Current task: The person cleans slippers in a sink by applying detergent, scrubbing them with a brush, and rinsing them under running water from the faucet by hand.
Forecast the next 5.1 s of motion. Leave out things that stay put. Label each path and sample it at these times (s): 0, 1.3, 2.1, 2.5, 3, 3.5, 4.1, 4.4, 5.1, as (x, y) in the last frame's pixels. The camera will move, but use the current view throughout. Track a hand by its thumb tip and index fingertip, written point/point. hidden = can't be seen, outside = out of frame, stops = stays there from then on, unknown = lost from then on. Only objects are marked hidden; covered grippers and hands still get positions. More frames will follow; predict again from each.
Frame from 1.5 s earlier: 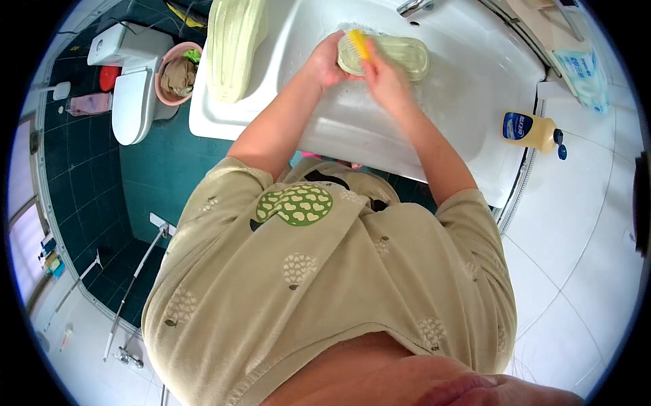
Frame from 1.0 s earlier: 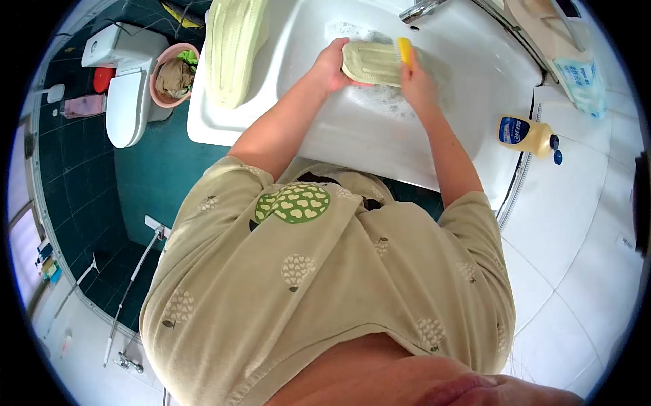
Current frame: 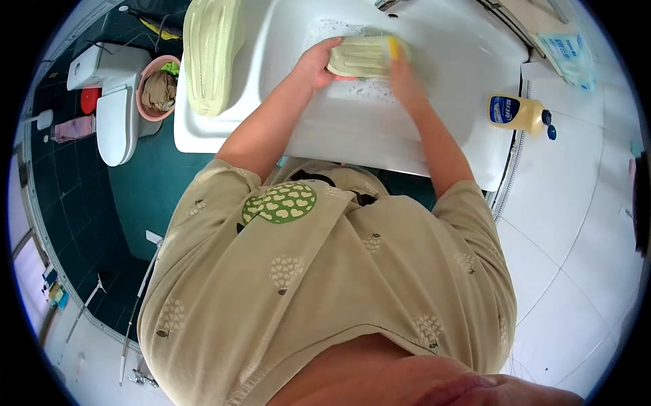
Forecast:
pale green slipper: (366, 57) (372, 63) (368, 71) (382, 73) (373, 67) (357, 73) (367, 76) (363, 74) (351, 64)
yellow scrub brush with red handle: (394, 50) (423, 60) (375, 56) (421, 64) (438, 66) (366, 90) (382, 116) (363, 102) (392, 56)
left hand: (337, 37)/(349, 43) (341, 49)/(344, 49) (343, 59)/(341, 51) (354, 76)/(360, 43) (361, 81)/(363, 60) (351, 61)/(355, 68) (359, 66)/(359, 74) (358, 70)/(355, 74) (338, 56)/(340, 47)
right hand: (388, 65)/(395, 46) (414, 68)/(424, 58) (389, 71)/(395, 54) (421, 73)/(427, 64) (434, 75)/(440, 67) (375, 106)/(373, 86) (396, 122)/(385, 104) (380, 118)/(371, 98) (398, 71)/(399, 54)

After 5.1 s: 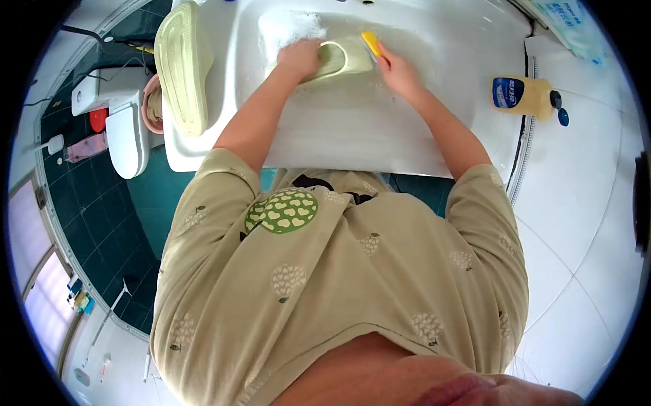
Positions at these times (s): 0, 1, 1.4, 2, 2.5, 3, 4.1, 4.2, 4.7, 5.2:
pale green slipper: (332, 61) (347, 44) (344, 87) (364, 69) (380, 93) (346, 76) (357, 91) (347, 82) (347, 72) (357, 66)
yellow scrub brush with red handle: (373, 46) (397, 51) (374, 42) (374, 41) (375, 40) (383, 46) (306, 54) (311, 61) (377, 83) (355, 81)
left hand: (315, 54)/(317, 45) (321, 76)/(319, 49) (338, 85)/(350, 73) (349, 93)/(361, 76) (339, 52)/(348, 47) (298, 44)/(316, 41) (300, 39)/(336, 41) (291, 39)/(328, 39) (295, 38)/(331, 41) (306, 37)/(340, 40)
right hand: (382, 62)/(381, 43) (397, 62)/(400, 49) (377, 61)/(374, 37) (403, 46)/(401, 39) (387, 58)/(381, 33) (395, 57)/(392, 37) (343, 64)/(328, 41) (348, 72)/(335, 49) (388, 89)/(379, 68) (373, 88)/(362, 69)

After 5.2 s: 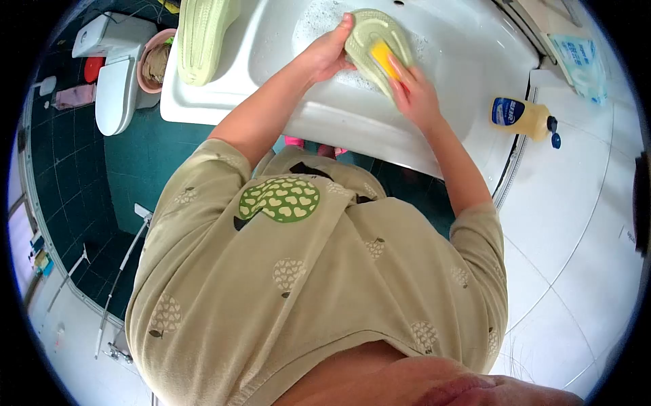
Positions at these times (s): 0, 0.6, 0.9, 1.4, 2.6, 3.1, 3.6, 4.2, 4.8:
pale green slipper: (380, 53) (372, 46) (373, 40) (373, 35) (390, 49) (376, 43) (358, 16) (387, 35) (396, 45)
yellow scrub brush with red handle: (386, 60) (386, 47) (377, 34) (423, 82) stops
left hand: (343, 13)/(370, 27) (341, 9)/(364, 21) (361, 32)/(362, 26) outside/(336, 5) (366, 3)/(372, 11) (354, 2)/(366, 10) outside (357, 2)/outside (348, 7)/outside
right hand: (391, 77)/(387, 56) (394, 68)/(393, 46) (389, 58)/(389, 35) (443, 26)/(454, 14) outside (389, 14)/(393, 1) (398, 34)/(398, 30) (416, 81)/(412, 61) (451, 63)/(447, 53)

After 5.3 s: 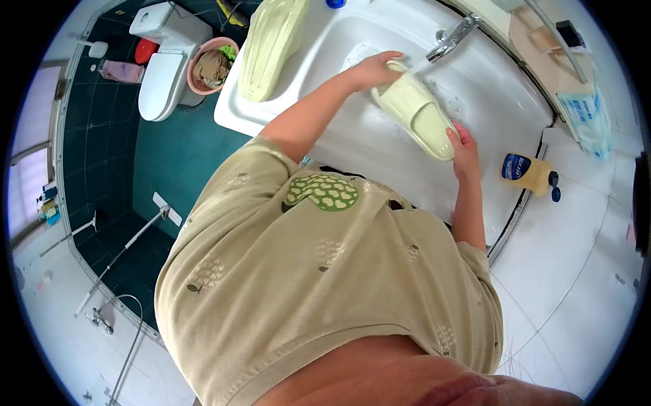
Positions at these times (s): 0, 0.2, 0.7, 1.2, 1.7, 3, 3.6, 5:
pale green slipper: (415, 111) (418, 112) (435, 119) (481, 139) (478, 136) (461, 124) (410, 100) (417, 81)
pale green slipper: (271, 46) (271, 46) (304, 42) (403, 73) (392, 85) (381, 99) (343, 54) (301, 15)
left hand: (402, 72)/(397, 57) (344, 52)/(346, 35) (310, 74)/(299, 29) (390, 94)/(414, 65) (380, 82)/(394, 77) (360, 86)/(382, 79) (325, 45)/(336, 25) (312, 33)/(314, 16)
right hand: (453, 129)/(452, 122) (453, 131)/(451, 124) (469, 138)/(467, 132) (508, 171)/(509, 163) (506, 170)/(507, 162) (485, 158)/(482, 150) (441, 128)/(431, 110) (444, 103)/(450, 89)

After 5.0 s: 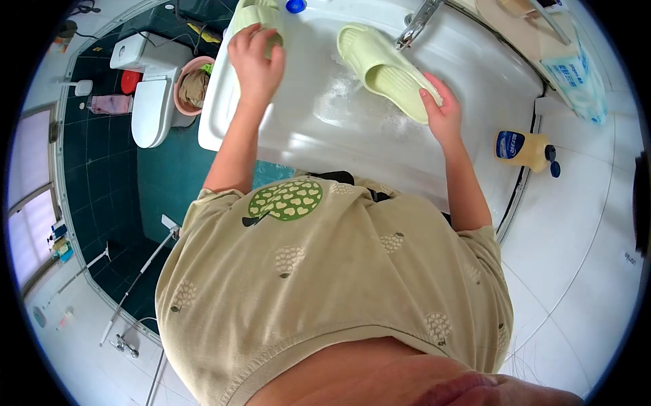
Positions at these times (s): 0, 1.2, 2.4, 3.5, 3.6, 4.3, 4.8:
pale green slipper: (388, 73) (386, 76) (431, 103) (477, 104) (476, 104) (472, 107) (469, 109)
pale green slipper: (256, 30) (252, 50) (337, 83) (383, 83) (385, 85) (362, 81) (370, 93)
left hand: (271, 46)/(268, 29) (371, 62)/(383, 50) (299, 86)/(325, 72) (360, 97)/(373, 86) (357, 111)/(373, 93) (321, 120)/(337, 100) (335, 120)/(351, 101)
right hand: (420, 91)/(423, 75) (394, 121)/(417, 79) (454, 149)/(457, 112) (486, 155)/(499, 122) (486, 154)/(499, 122) unknown

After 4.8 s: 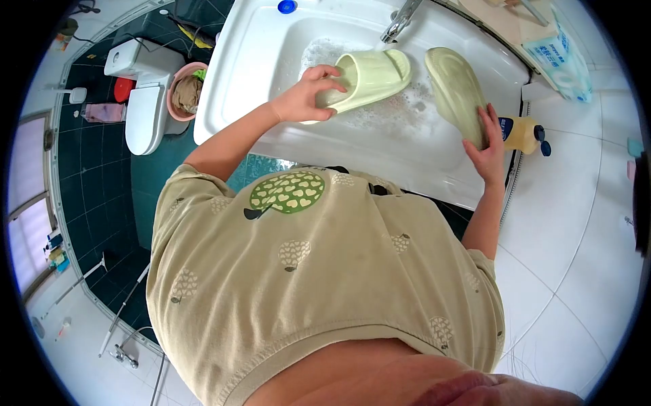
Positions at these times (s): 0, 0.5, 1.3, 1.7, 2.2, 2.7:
pale green slipper: (457, 94) (453, 89) (300, 74) (271, 71) (223, 97) (192, 109)
pale green slipper: (360, 83) (346, 65) (288, 132) (262, 128) (234, 149) (195, 71)
left hand: (328, 111)/(342, 91) (302, 70)/(337, 60) (279, 102)/(288, 77) (259, 112)/(263, 80) (223, 132)/(230, 96) (199, 141)/(202, 106)
right hand: (468, 141)/(480, 109) (462, 138)/(476, 104) (330, 75)/(309, 66) (345, 63)/(341, 60) outside outside

